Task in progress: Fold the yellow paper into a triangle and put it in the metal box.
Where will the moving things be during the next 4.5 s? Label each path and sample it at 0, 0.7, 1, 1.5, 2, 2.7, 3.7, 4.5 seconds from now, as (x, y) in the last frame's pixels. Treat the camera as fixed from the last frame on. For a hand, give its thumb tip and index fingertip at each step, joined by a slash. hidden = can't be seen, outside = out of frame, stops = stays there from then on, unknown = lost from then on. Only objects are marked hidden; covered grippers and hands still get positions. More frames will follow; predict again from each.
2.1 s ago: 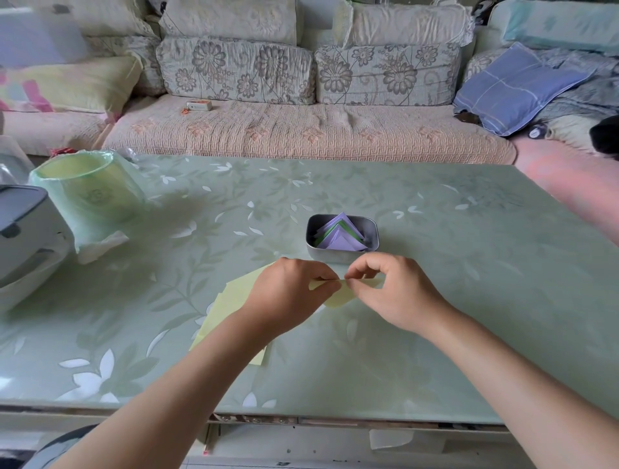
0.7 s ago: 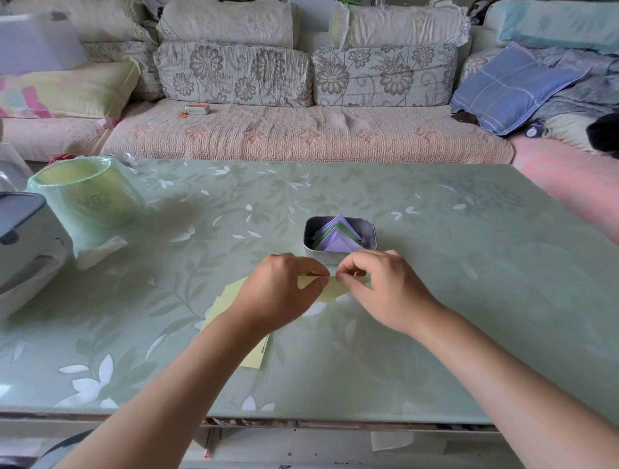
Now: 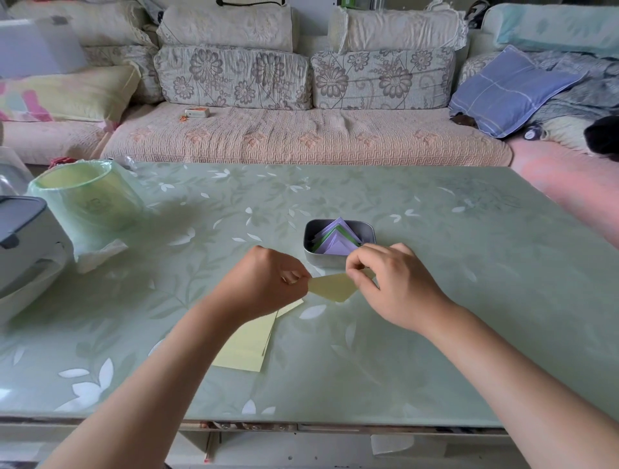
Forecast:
yellow paper sheet: (336, 286) (331, 301) (325, 293) (329, 283) (326, 279) (331, 270) (339, 286) (350, 308)
left hand: (299, 281)/(306, 284) (330, 284)/(331, 288) (316, 280)/(316, 285) (312, 272)/(316, 280) (314, 275)/(315, 282) (322, 282)/(332, 272) (330, 275)/(331, 282) (332, 301)/(334, 292)
right hand: (354, 269)/(355, 275) (342, 285)/(342, 288) (353, 282)/(356, 284) (343, 270)/(353, 282) (363, 276)/(337, 250) (339, 275)/(346, 281) (341, 273)/(342, 280) (342, 295)/(346, 300)

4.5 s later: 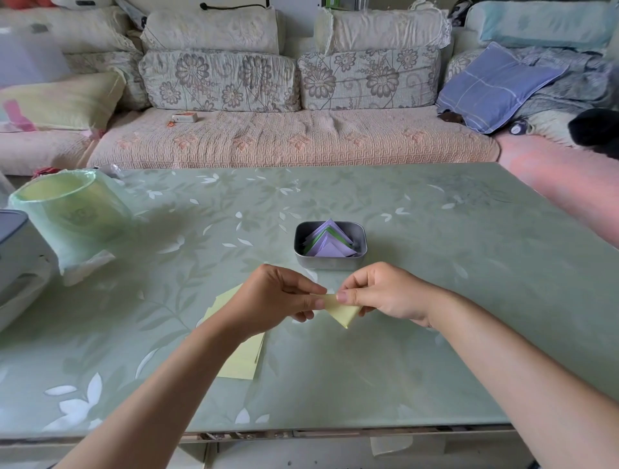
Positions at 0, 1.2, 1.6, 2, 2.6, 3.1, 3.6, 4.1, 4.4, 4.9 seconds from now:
left hand: (324, 304)/(325, 295) (313, 322)/(340, 328) (323, 336)/(351, 323) (335, 336)/(358, 312) (333, 336)/(352, 320) (326, 347)/(343, 343) (342, 346)/(348, 336) (343, 337)/(339, 343) (339, 335)/(333, 328) (345, 332)/(339, 306)
right hand: (334, 297)/(337, 303) (336, 319)/(336, 301) (345, 316)/(345, 299) (357, 303)/(351, 295) (349, 307)/(352, 295) (349, 307)/(352, 295) (345, 317)/(350, 295) (368, 291)/(353, 296) (357, 301)/(344, 299) (348, 305)/(348, 303)

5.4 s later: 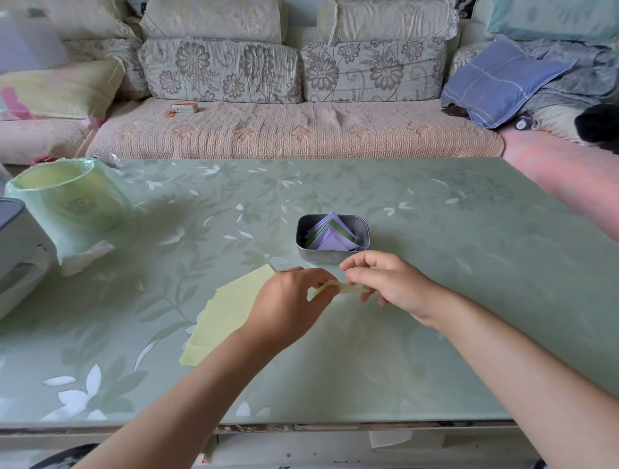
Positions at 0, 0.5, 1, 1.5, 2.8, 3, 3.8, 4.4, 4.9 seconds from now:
yellow paper sheet: (340, 288) (336, 301) (332, 302) (318, 280) (326, 278) (327, 271) (349, 273) (342, 295) (329, 291)
left hand: (334, 286)/(336, 287) (334, 281)/(332, 291) (332, 282)/(331, 288) (308, 264)/(310, 270) (316, 264)/(319, 262) (317, 263)/(321, 267) (320, 281)/(325, 288) (333, 279)/(333, 284) (321, 276)/(322, 284)
right hand: (347, 274)/(342, 271) (346, 280)/(346, 286) (346, 285)/(349, 293) (361, 276)/(364, 280) (346, 270)/(348, 278) (345, 266)/(347, 275) (356, 250)/(356, 262) (338, 272)/(339, 280) (357, 273)/(359, 279)

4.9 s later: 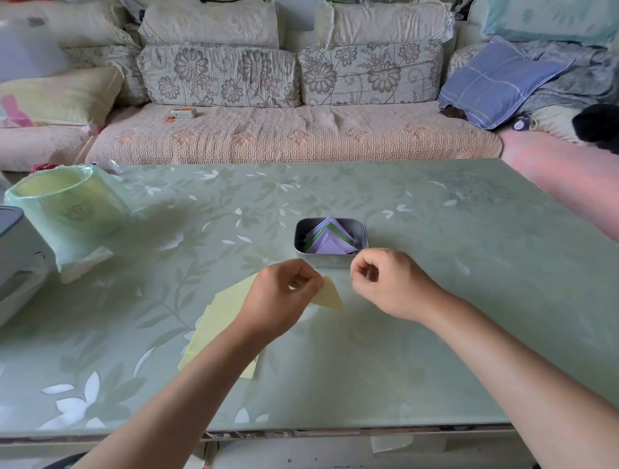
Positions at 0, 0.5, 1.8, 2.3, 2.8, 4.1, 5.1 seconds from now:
yellow paper sheet: (327, 295) (327, 244) (327, 246) (322, 245) hidden (329, 248) (329, 248)
yellow paper sheet: (220, 321) (220, 321) (220, 321) (220, 321) (220, 321) (213, 307) (274, 294)
left hand: (319, 280)/(320, 288) (305, 251)/(300, 236) (307, 254)/(300, 237) (308, 255)/(304, 236) (255, 301)/(248, 256) (241, 316)/(236, 287) (269, 268)/(270, 263)
right hand: (355, 277)/(357, 282) (343, 241)/(343, 245) (336, 244)/(339, 238) (329, 241)/(345, 239) (274, 273)/(274, 266) (233, 314)/(242, 271) (311, 277)/(305, 247)

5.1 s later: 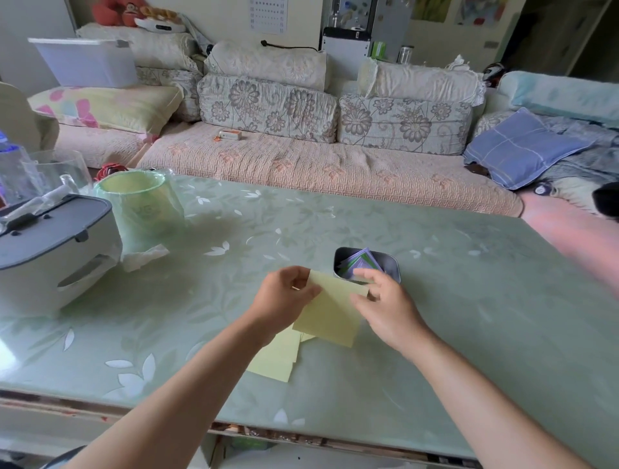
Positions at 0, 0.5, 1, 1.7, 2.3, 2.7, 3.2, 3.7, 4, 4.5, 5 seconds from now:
yellow paper sheet: (332, 308) (354, 299) (368, 302) (372, 301) (381, 300) (379, 303) (381, 324) (378, 326) (377, 329) (380, 332) (383, 333)
left hand: (316, 286)/(317, 282) (327, 284)/(332, 284) (346, 295)/(352, 298) (357, 299)/(358, 303) (357, 296)/(366, 288) (355, 295)/(361, 287) (358, 313)/(367, 319) (351, 335)/(363, 334) (354, 341)/(365, 337) (358, 360)/(369, 343) (359, 372)/(369, 349)
right hand: (352, 300)/(349, 273) (379, 326)/(359, 299) (357, 318)/(362, 321) (362, 308)/(366, 295) (368, 297)/(357, 292) (367, 300)/(355, 299) (362, 312)/(372, 330) (366, 316)/(377, 336) (361, 317)/(364, 309) (365, 328)/(358, 325) (375, 352)/(368, 353)

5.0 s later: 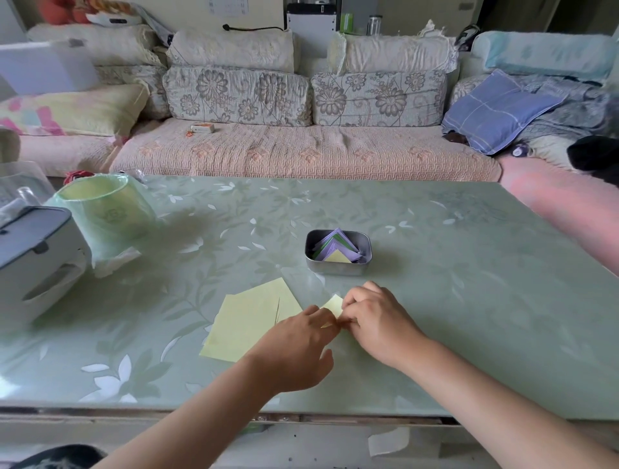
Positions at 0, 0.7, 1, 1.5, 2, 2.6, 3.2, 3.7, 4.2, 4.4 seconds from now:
yellow paper sheet: (333, 308) (331, 316) (328, 317) (337, 315) (348, 316) (351, 319) (337, 314) (339, 295) (337, 301) (337, 304)
left hand: (330, 348)/(341, 325) (308, 339)/(306, 339) (288, 345)/(288, 345) (321, 340)/(325, 326) (356, 356)/(351, 328) (340, 332)/(349, 300) (345, 325)/(341, 277) (329, 307)/(338, 282) (327, 293)/(332, 288) (329, 289)/(330, 290)
right hand: (350, 328)/(342, 329) (354, 336)/(348, 338) (354, 333)/(343, 334) (351, 334)/(343, 331) (369, 333)/(358, 331) (384, 324)/(379, 325) (349, 315)/(351, 311) (352, 294)/(350, 276) (346, 285)/(346, 289) (344, 287)/(344, 292)

